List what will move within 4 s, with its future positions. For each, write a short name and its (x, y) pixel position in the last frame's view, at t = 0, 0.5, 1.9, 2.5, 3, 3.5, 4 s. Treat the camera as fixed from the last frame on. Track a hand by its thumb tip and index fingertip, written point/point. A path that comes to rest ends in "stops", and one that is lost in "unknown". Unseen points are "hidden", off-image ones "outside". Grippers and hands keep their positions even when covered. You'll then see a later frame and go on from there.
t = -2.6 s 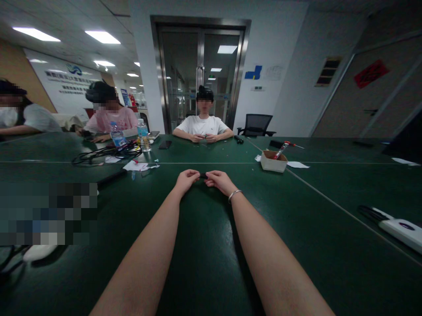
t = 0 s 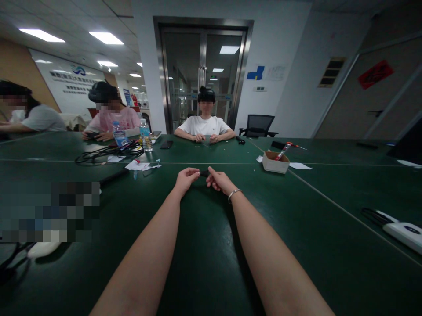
right hand: (208, 168)/(207, 178) (206, 169)/(206, 175) (208, 170)/(208, 180) (207, 176)/(207, 170) (207, 176)/(206, 173) (207, 174)/(207, 173) (207, 176)/(209, 170)

